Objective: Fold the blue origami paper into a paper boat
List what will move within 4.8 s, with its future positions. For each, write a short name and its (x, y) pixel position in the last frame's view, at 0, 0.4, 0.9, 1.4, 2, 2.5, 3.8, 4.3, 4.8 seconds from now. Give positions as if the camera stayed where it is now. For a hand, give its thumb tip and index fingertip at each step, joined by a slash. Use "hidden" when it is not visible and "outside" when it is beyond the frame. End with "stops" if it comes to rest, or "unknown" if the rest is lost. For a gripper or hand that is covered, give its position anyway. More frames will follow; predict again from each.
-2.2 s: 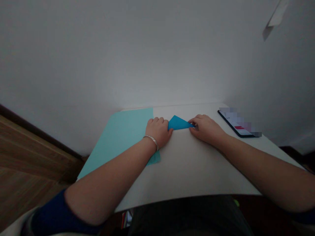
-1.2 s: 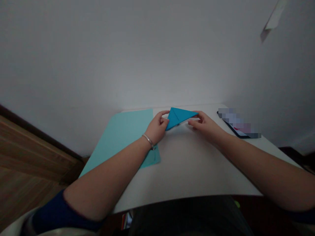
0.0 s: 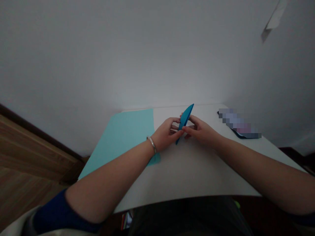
blue origami paper: (185, 120) (182, 125) (181, 129) (184, 132) (186, 133) (186, 132) (186, 134) (181, 133) (181, 133)
left hand: (184, 131)/(181, 123) (178, 130)/(177, 116) (171, 133)/(181, 116) (174, 135)/(184, 122) (178, 139)/(186, 128) (178, 138)/(187, 127) (180, 139)/(187, 137) (181, 136)/(179, 126) (181, 138)/(179, 125)
right hand: (181, 129)/(179, 117) (184, 129)/(180, 115) (189, 129)/(180, 117) (192, 126)/(183, 124) (190, 129)/(185, 124) (191, 130)/(189, 125) (187, 140)/(183, 131) (183, 139)/(185, 131) (181, 139)/(185, 132)

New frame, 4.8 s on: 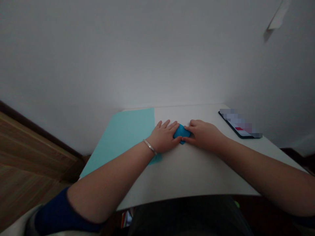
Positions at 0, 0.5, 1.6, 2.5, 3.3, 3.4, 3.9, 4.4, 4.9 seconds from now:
blue origami paper: (182, 132) (182, 134) (180, 131) (179, 131) (184, 125) (184, 125) (184, 126) (183, 122) (185, 127)
left hand: (182, 138)/(180, 125) (183, 143)/(178, 125) (183, 138)/(177, 123) (179, 129)/(175, 123) (184, 127)/(185, 125) (185, 127)/(184, 125) (184, 127)/(183, 126) (183, 125)/(182, 124) (176, 119)/(177, 119)
right hand: (182, 138)/(186, 132) (184, 141)/(191, 136) (187, 133)/(189, 131) (184, 131)/(182, 123) (185, 126)/(183, 126) (185, 126)/(183, 126) (185, 127)/(184, 127) (187, 124)/(185, 125) (191, 120)/(190, 121)

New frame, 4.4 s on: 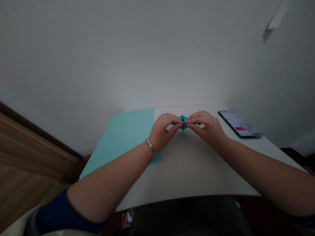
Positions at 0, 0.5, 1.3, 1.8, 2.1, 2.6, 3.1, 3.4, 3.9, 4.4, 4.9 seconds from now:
blue origami paper: (183, 123) (185, 128) (187, 133) (187, 133) (186, 131) (186, 131) (185, 130) (186, 131) (189, 131) stops
left hand: (183, 125)/(182, 124) (176, 119)/(177, 120) (173, 122)/(176, 121) (177, 125)/(177, 125) (171, 124)/(172, 127) (167, 131)/(169, 131) (169, 131)/(168, 131) (173, 132)/(172, 129) (178, 132)/(181, 131) (181, 135)/(184, 132) (180, 136)/(183, 133)
right hand: (187, 125)/(185, 126) (191, 120)/(190, 121) (190, 124)/(186, 118) (192, 120)/(194, 122) (200, 123)/(196, 124) (205, 126)/(199, 130) (204, 126)/(201, 131) (197, 125)/(194, 125) (193, 129)/(187, 126) (195, 133)/(192, 134) (195, 133)/(191, 134)

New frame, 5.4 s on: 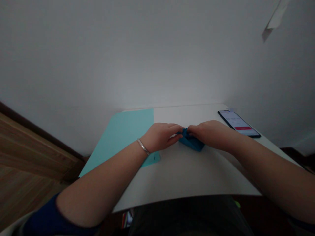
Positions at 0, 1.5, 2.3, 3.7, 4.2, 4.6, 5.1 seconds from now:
blue origami paper: (190, 140) (186, 140) (189, 133) (181, 132) stops
left hand: (181, 137)/(180, 134) (181, 136)/(180, 133) (175, 135)/(175, 134) (165, 128)/(164, 126) (179, 135)/(176, 130) (180, 138)/(176, 130) (180, 139)/(175, 130)
right hand: (191, 134)/(191, 134) (184, 136)/(184, 138) (202, 130)/(201, 133) (189, 128)/(193, 128) (183, 132)/(183, 130) (181, 138)/(181, 130) (181, 139)/(181, 130)

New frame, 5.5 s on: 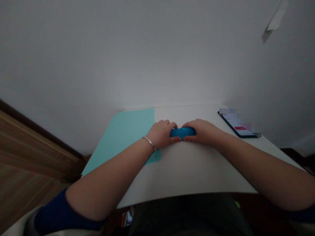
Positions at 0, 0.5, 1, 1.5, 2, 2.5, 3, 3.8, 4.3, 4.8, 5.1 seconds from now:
blue origami paper: (183, 133) (183, 134) (183, 135) (184, 135) (184, 135) (183, 133) (183, 132) (183, 132) (183, 129) (185, 121) (188, 117)
left hand: (179, 139)/(176, 129) (175, 140)/(173, 130) (170, 141)/(170, 131) (166, 137)/(167, 133) (163, 133)/(166, 132) (161, 131)/(164, 132) (160, 129)/(164, 130) (175, 137)/(171, 129) (173, 131)/(173, 123) (173, 121)/(177, 118) (177, 121)/(181, 116)
right hand: (184, 139)/(183, 130) (191, 139)/(187, 129) (196, 140)/(192, 128) (198, 137)/(195, 129) (197, 136)/(198, 130) (199, 129)/(202, 129) (201, 125)/(205, 127) (191, 130)/(193, 126) (193, 129)/(188, 125) (195, 111)/(193, 106) (183, 129)/(181, 111)

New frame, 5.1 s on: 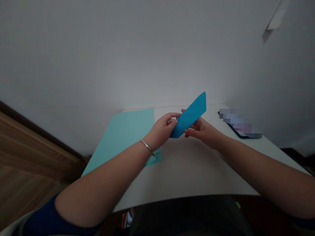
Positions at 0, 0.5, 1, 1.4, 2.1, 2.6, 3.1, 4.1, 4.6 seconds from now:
blue origami paper: (188, 117) (183, 118) (178, 119) (181, 115) (184, 111) (186, 111) (183, 111) (186, 112) (183, 112)
left hand: (177, 121)/(181, 116) (189, 127)/(188, 118) (189, 128)/(178, 115) (184, 120)/(181, 115) (186, 118)/(185, 119) (187, 122)/(186, 123) (187, 128)/(177, 106) (187, 126)/(184, 97) (183, 128)/(181, 97)
right hand: (183, 129)/(181, 111) (183, 124)/(178, 118) (183, 124)/(177, 119) (186, 121)/(180, 110) (186, 125)/(182, 106) (188, 127)/(182, 113) (185, 125)/(184, 102) (183, 127)/(181, 114) (185, 128)/(180, 112)

